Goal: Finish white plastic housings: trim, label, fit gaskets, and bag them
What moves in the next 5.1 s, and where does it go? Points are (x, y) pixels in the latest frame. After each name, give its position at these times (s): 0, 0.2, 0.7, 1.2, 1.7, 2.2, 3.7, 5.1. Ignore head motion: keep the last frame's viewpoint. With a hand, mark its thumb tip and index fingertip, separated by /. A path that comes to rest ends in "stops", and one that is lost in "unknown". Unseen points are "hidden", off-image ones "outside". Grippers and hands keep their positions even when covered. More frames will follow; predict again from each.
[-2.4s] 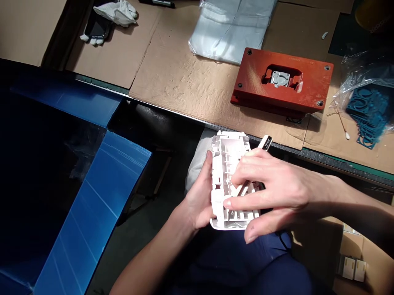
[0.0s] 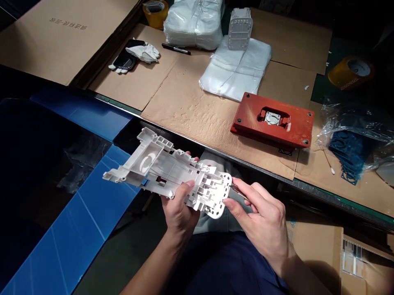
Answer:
white plastic housing: (171, 174) (171, 174) (171, 173) (168, 174) (175, 166) (211, 204) (240, 242) (248, 202)
cream-handled utility knife: (241, 195) (240, 196) (240, 196) (237, 202) (257, 196) (281, 196) (253, 195) (323, 154)
left hand: (193, 176)/(181, 158) (194, 176)/(184, 160) (195, 179)/(183, 162) (191, 180)/(176, 161) (185, 173)/(173, 152) (193, 177)/(214, 178) (220, 193)/(251, 212) (240, 190)/(262, 200)
right hand: (227, 202)/(231, 181) (228, 201)/(231, 182) (230, 202)/(233, 185) (223, 208)/(229, 187) (253, 198)/(249, 191) (269, 199)/(265, 181) (247, 198)/(243, 198) (325, 160)/(321, 148)

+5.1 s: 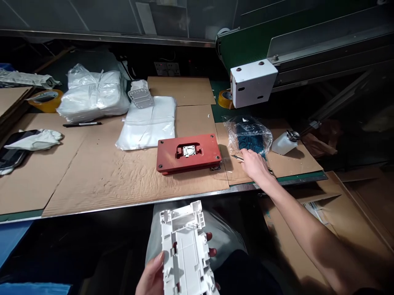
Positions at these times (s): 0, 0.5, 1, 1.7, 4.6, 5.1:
white plastic housing: (187, 254) hidden hidden (198, 260) (220, 247) (211, 250)
cream-handled utility knife: (241, 159) (333, 126) (323, 147) (228, 206) (314, 239) (236, 254)
cotton swab: hidden (322, 122) (326, 127) (213, 194) (243, 169) (243, 169)
silver plate with yellow strips: hidden hidden hidden hidden (289, 212) (215, 240)
right hand: (244, 163)/(238, 155) (315, 125)/(314, 123) (302, 134)/(302, 133) (215, 200)/(211, 196) (291, 222)/(292, 214) (219, 251)/(217, 233)

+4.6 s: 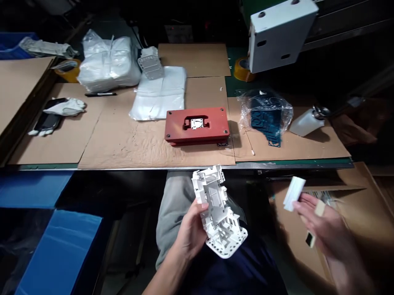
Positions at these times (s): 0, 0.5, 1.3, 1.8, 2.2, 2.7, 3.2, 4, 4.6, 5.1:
white plastic housing: (217, 211) (208, 212) (198, 218) (200, 230) (199, 233) (203, 246) (208, 248) (205, 251) (177, 228) (201, 179)
cream-handled utility knife: (315, 221) (230, 218) (227, 217) (223, 218) (222, 222) (226, 238) (231, 248) (228, 246) (249, 139) (245, 168)
silver plate with yellow strips: (294, 193) (212, 205) (200, 210) (200, 218) (199, 226) (202, 238) (207, 244) (204, 243) (167, 215) (193, 164)
left hand: (210, 203)/(212, 189) (205, 211)/(207, 193) (191, 216)/(196, 193) (185, 220)/(207, 201) (210, 246)/(188, 204) (214, 258)/(192, 217) (218, 261)/(201, 225) (219, 259)/(201, 227) (173, 225)/(178, 200) (197, 164)/(212, 158)
right hand: (294, 203)/(297, 196) (215, 214)/(215, 200) (208, 211)/(205, 207) (202, 220)/(203, 204) (201, 230)/(201, 215) (207, 246)/(206, 230) (209, 255)/(210, 236) (210, 252)/(209, 237) (236, 139)/(241, 138) (228, 158)/(234, 151)

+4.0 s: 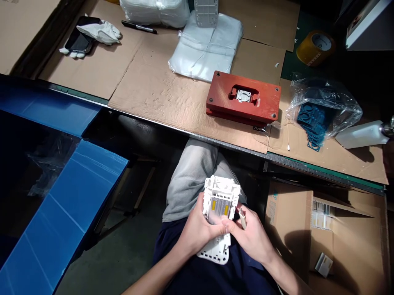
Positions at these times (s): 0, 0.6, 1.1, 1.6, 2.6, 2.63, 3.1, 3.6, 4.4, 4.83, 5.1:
white plastic housing: (219, 216) (204, 189) (240, 152) (232, 174) (205, 174) (204, 175) (200, 170) (202, 175) (206, 177) stops
cream-handled utility knife: (242, 219) (296, 129) (285, 157) (325, 177) (228, 220) (225, 220) (238, 188) (251, 192) (243, 186) (245, 186) (247, 185)
silver plate with yellow strips: (219, 210) (196, 175) (234, 135) (232, 156) (208, 167) (208, 167) (204, 168) hidden hidden hidden hidden
teal square gasket: hidden hidden hidden hidden (205, 183) (203, 183) (204, 186) (217, 184) (209, 173) stops
left hand: (233, 226)/(218, 196) (207, 185)/(204, 165) (246, 135)/(252, 135) (241, 172)/(245, 160) (217, 174)/(207, 162) (216, 174)/(206, 162) (214, 174)/(202, 162) (202, 175)/(194, 164) (204, 176)/(197, 165) stops
right hand: (224, 219)/(222, 206) (283, 124)/(284, 126) (273, 141)/(275, 136) (296, 162)/(292, 154) (216, 203)/(204, 185) (215, 204)/(203, 185) (216, 186)/(216, 195) (231, 184)/(229, 196) (222, 176)/(223, 187) (222, 176)/(222, 187) (226, 174)/(223, 187)

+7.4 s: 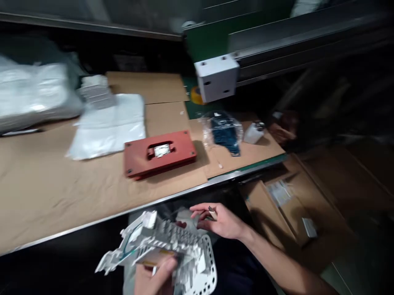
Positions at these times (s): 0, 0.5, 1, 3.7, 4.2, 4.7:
white plastic housing: (165, 250) (183, 232) (200, 215) hidden hidden hidden
cream-handled utility knife: (212, 213) (355, 188) (277, 208) hidden hidden (102, 155)
silver plate with yellow strips: (154, 259) (174, 233) (191, 212) hidden hidden hidden
clear plastic bag: (110, 128) (110, 128) (110, 128) (110, 136) (106, 136) (99, 170)
right hand: (197, 228)/(192, 213) (345, 163)/(342, 162) (269, 194)/(256, 182) (106, 154)/(111, 149) (113, 144)/(116, 140) (70, 186)/(93, 176)

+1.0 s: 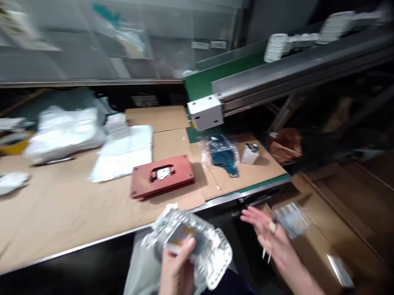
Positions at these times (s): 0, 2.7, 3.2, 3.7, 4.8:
white plastic housing: (188, 242) hidden hidden hidden outside
cream-handled utility knife: (270, 236) hidden hidden (109, 184) (190, 281)
silver plate with yellow strips: (180, 238) hidden hidden hidden outside
clear plastic bag: (124, 154) (122, 163) (119, 163) (107, 196) (163, 279)
right hand: (259, 220)/(250, 206) (117, 178)/(121, 174) (123, 170)/(126, 166) (82, 210)/(101, 201) (184, 256)/(187, 263)

